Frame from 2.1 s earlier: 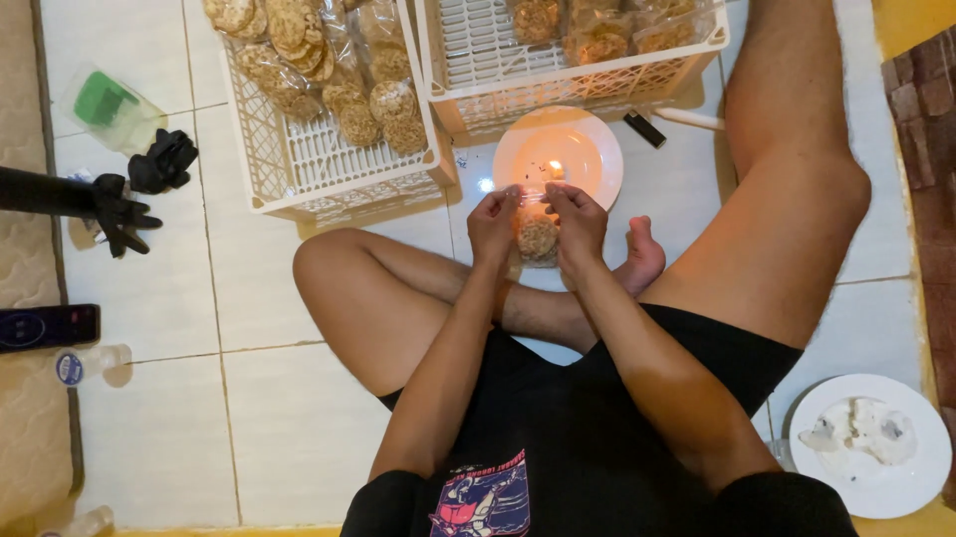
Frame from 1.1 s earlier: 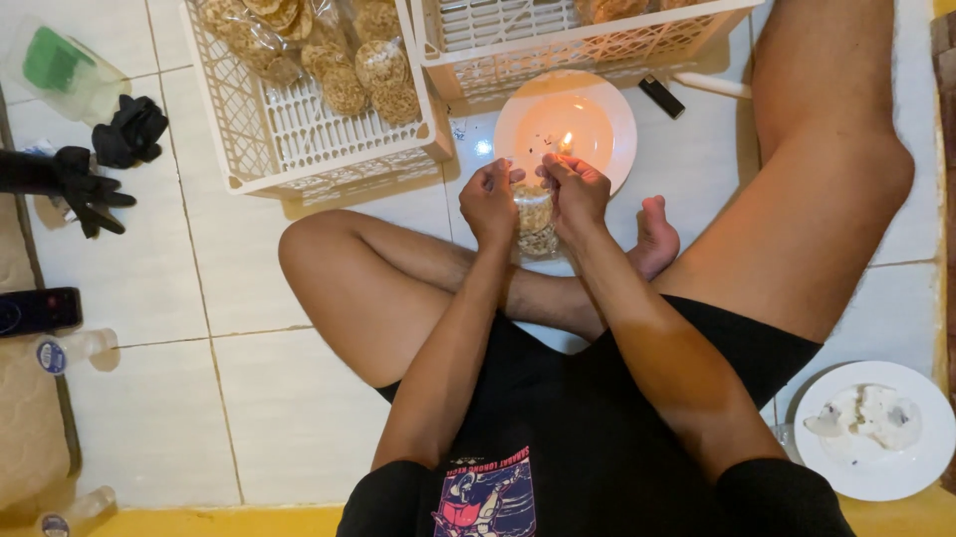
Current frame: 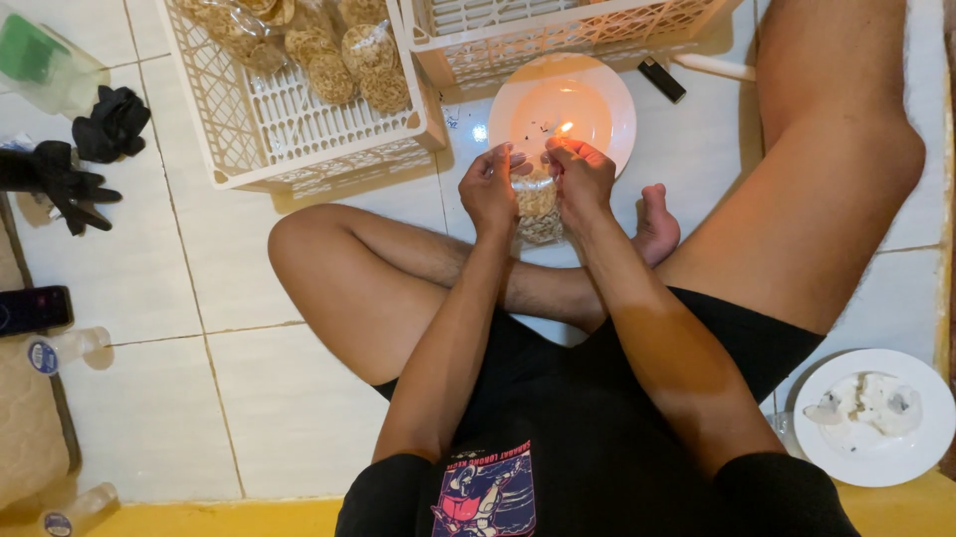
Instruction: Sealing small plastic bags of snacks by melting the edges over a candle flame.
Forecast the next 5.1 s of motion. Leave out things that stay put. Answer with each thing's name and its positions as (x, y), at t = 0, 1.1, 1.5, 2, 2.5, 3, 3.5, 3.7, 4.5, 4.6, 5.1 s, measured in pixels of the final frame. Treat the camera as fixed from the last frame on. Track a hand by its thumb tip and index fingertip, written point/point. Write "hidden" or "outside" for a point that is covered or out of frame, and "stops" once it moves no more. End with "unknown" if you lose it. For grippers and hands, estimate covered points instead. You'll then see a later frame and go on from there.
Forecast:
clear plastic bag of round crackers: (536, 206) (555, 200) (561, 201) (570, 200) (577, 196) (584, 195) (596, 193) (600, 194) (605, 193) (602, 192) (583, 192)
left hand: (501, 151)/(509, 147) (528, 143)/(532, 143) (534, 144)/(539, 145) (548, 140)/(549, 144) (557, 136)/(558, 142) (563, 140)/(565, 149) (582, 137)/(584, 145) (585, 133)/(588, 142) (587, 134)/(588, 138) (584, 136)/(585, 139) (569, 135)/(566, 141)
right hand: (554, 138)/(552, 151) (580, 142)/(575, 143) (585, 140)/(582, 144) (595, 135)/(592, 144) (607, 130)/(600, 143) (614, 134)/(609, 143) (628, 133)/(624, 141) (631, 134)/(627, 142) (643, 132)/(638, 138) (640, 131)/(636, 138) (614, 132)/(611, 139)

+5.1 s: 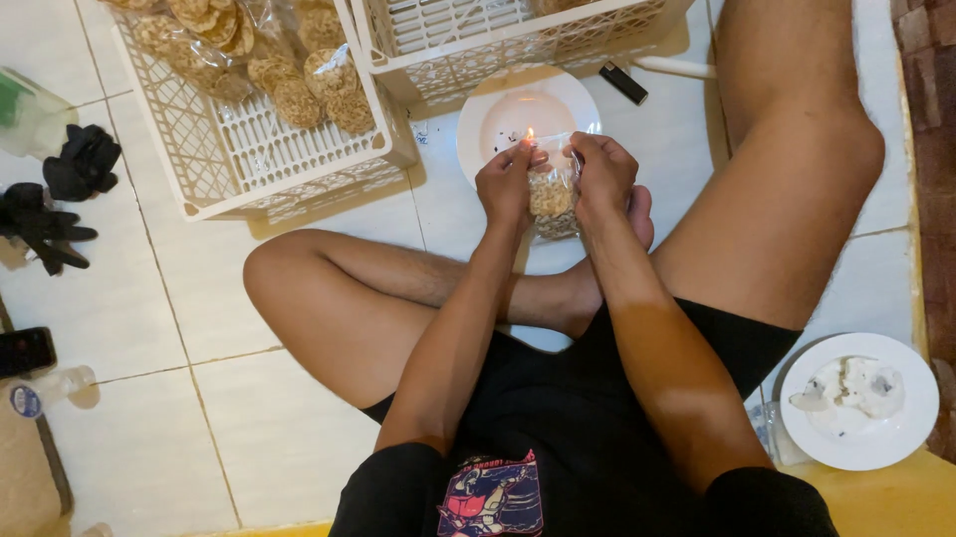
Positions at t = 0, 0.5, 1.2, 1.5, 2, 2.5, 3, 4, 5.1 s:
clear plastic bag of round crackers: (553, 197) (529, 204) (480, 210) (471, 206) (464, 209) (454, 213) (452, 214) (457, 213) (464, 209)
left hand: (534, 141)/(533, 147) (504, 147)/(505, 152) (464, 182)/(460, 163) (455, 189)/(456, 182) (427, 192)/(437, 194) (418, 190)/(422, 195) (419, 194)/(420, 204) (445, 188)/(437, 187) (448, 189)/(432, 192)
right hand: (578, 136)/(576, 143) (551, 141)/(548, 148) (497, 186)/(508, 173) (496, 185)/(492, 175) (493, 188)/(478, 186) (473, 196)/(470, 182) (470, 195)/(463, 189) (477, 194)/(471, 188) (483, 183)/(490, 191)

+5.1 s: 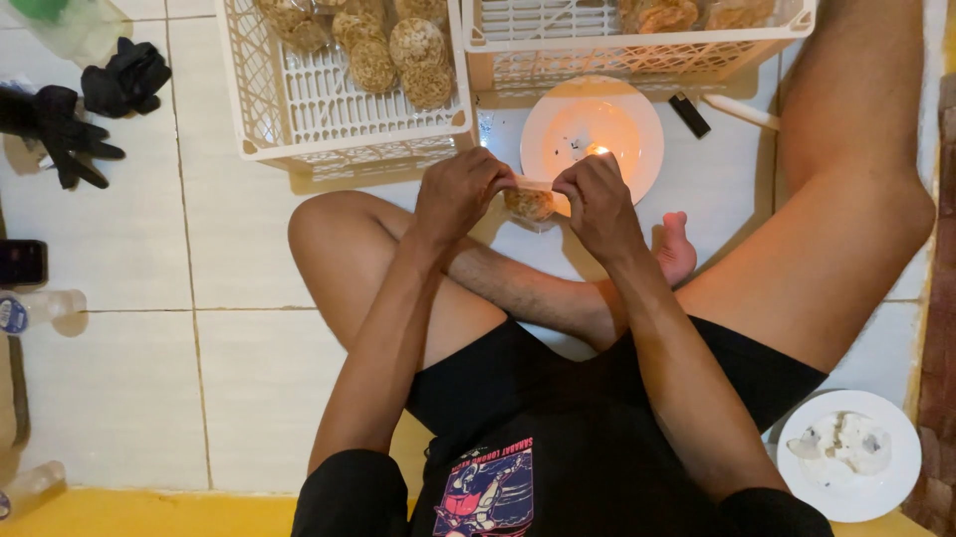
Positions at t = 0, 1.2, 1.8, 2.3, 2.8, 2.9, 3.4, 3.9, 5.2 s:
clear plastic bag of round crackers: (529, 201) (535, 199) (554, 221) (557, 215) (561, 207) (560, 208) (565, 207) (557, 207) (563, 214)
left hand: (518, 178)/(501, 179) (527, 156)/(522, 145) (544, 162)/(548, 171) (547, 160)/(549, 173) (555, 156)/(550, 165) (552, 155)/(551, 164) (557, 158)/(558, 166) (542, 157)/(546, 166) (553, 157)/(557, 172)
right hand: (553, 180)/(557, 188) (563, 175)/(565, 179) (593, 179)/(589, 182) (590, 167)/(589, 172) (581, 161)/(578, 170) (582, 160)/(580, 169) (594, 166)/(594, 169) (588, 162)/(589, 172) (595, 169)/(597, 171)

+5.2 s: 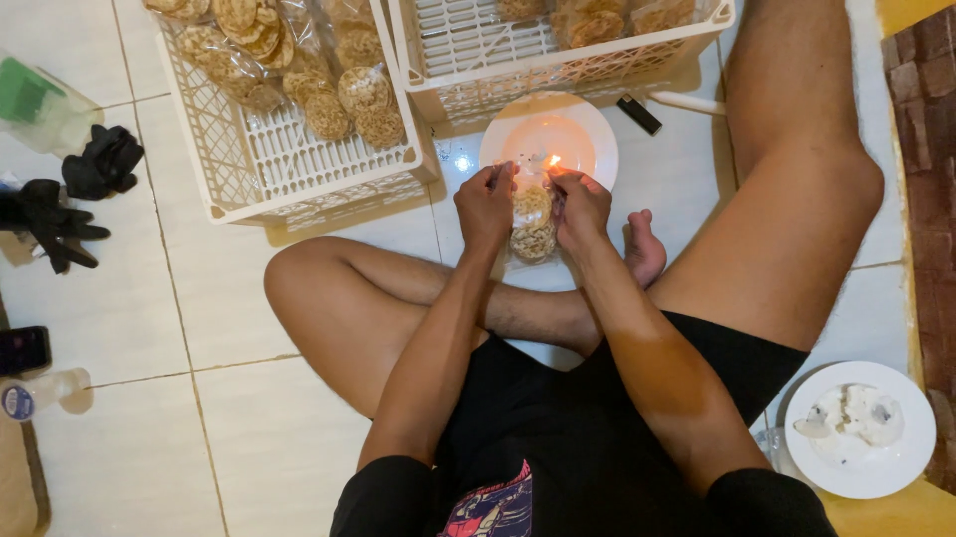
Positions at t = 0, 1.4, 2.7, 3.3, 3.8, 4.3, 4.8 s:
clear plastic bag of round crackers: (532, 221) (555, 218) (574, 224) (578, 228) (575, 234) stops
left hand: (510, 168)/(518, 182) (539, 167)/(539, 177) (571, 166)/(577, 175) (563, 167)/(561, 173) (564, 168)/(561, 175) stops
right hand: (557, 173)/(559, 175) (589, 164)/(584, 178) (620, 168)/(622, 178) (621, 178)/(622, 187) (614, 202)/(612, 205) (621, 204)/(620, 205) (617, 196)/(617, 198)

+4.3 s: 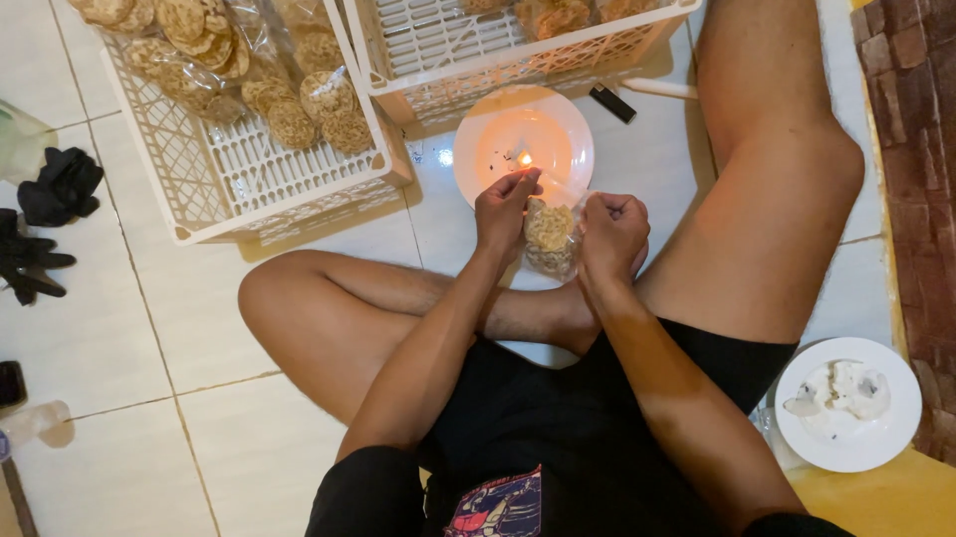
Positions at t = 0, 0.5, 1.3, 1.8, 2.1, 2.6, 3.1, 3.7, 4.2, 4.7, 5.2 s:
clear plastic bag of round crackers: (550, 236) (546, 232) (535, 224) (525, 218) (520, 216) (513, 212) (485, 220) (480, 229) (459, 229) (467, 58) outside
left hand: (538, 172)/(535, 178) (536, 173)/(532, 180) (517, 168)/(513, 173) (499, 165)/(496, 172) (490, 164)/(488, 171) (477, 164)/(477, 169) (452, 176)/(455, 175) (464, 186)/(464, 185) (425, 177)/(430, 176) (468, 98)/(453, 64) (484, 20)/outside
right hand: (595, 202)/(594, 203) (590, 194)/(591, 196) (581, 188)/(578, 186) (566, 177)/(564, 179) (559, 171)/(556, 174) (549, 170)/(544, 172) (520, 181)/(527, 190) (494, 196)/(498, 196) (476, 235)/(488, 217) (499, 43)/(490, 29) outside

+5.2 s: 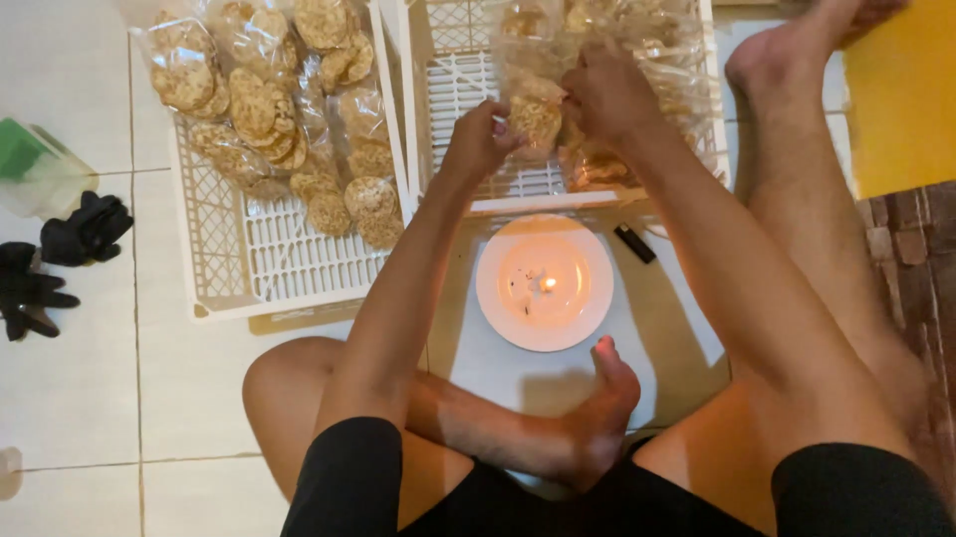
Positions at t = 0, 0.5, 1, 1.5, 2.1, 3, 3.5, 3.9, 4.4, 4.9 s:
clear plastic bag of round crackers: (533, 116) (531, 112) (533, 99) (537, 97) (497, 107) stops
clear plastic bag of round crackers: (264, 115) (264, 115) (264, 115) (264, 115) (264, 115) (264, 115) (264, 115) (244, 103) (290, 245) (400, 439)
left hand: (527, 145)/(507, 114) (528, 157)/(499, 142) (532, 152)/(498, 128) (545, 148)/(518, 73) (452, 123)/(445, 78) (301, 206)/(239, 169) (270, 199)/(222, 182) (255, 188)/(191, 181) (303, 273)/(280, 230) (345, 436)/(380, 411)
right hand: (571, 96)/(574, 93) (554, 109)/(560, 88) (562, 88)/(569, 79) (577, 61)/(578, 55) (548, 92)/(542, 76) (261, 127)/(265, 116) (233, 58)/(233, 56) (240, 75)/(252, 74) (292, 243)/(304, 216) (421, 428)/(411, 404)

